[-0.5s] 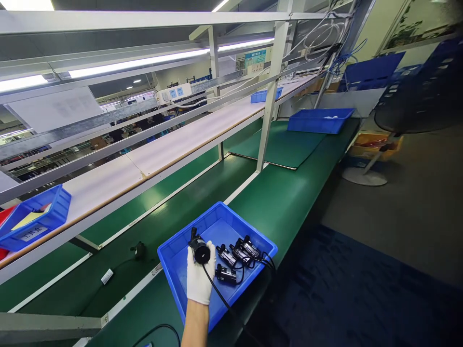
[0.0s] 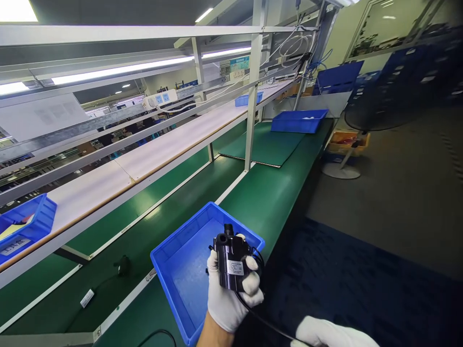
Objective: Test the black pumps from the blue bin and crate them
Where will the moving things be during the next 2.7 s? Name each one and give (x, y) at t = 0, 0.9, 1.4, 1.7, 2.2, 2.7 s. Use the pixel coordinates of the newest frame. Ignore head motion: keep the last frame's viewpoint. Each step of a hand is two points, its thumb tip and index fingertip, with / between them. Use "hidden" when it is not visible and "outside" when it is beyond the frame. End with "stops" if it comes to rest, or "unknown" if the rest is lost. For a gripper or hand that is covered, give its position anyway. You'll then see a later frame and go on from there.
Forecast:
black pump with cable: (231, 260) (251, 294) (255, 293) (249, 293) (249, 287) (251, 286)
left hand: (216, 247)/(241, 243) outside/(240, 242) (278, 346)/(241, 240) outside/(237, 241) (271, 333)/(237, 238) (274, 333)/(238, 238)

